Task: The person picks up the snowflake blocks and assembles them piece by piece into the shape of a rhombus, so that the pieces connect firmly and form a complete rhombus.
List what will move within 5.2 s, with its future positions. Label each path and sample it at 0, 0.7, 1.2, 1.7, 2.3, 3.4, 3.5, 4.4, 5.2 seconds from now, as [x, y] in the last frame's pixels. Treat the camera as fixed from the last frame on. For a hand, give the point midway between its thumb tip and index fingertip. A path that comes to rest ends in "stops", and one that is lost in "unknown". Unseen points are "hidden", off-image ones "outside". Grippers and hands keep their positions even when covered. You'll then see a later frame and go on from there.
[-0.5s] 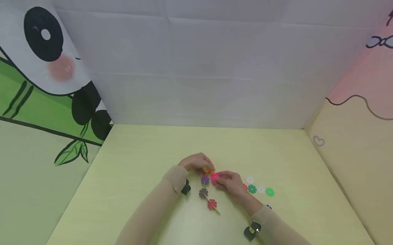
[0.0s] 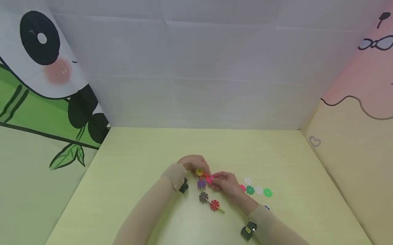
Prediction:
white snowflake block: [248, 181] [248, 181] [248, 179] [236, 173] [214, 176] [212, 175] stops
right hand: [207, 177] [240, 177] [242, 178] [231, 170] [211, 175] [206, 177] [206, 177] [205, 176] [206, 174]

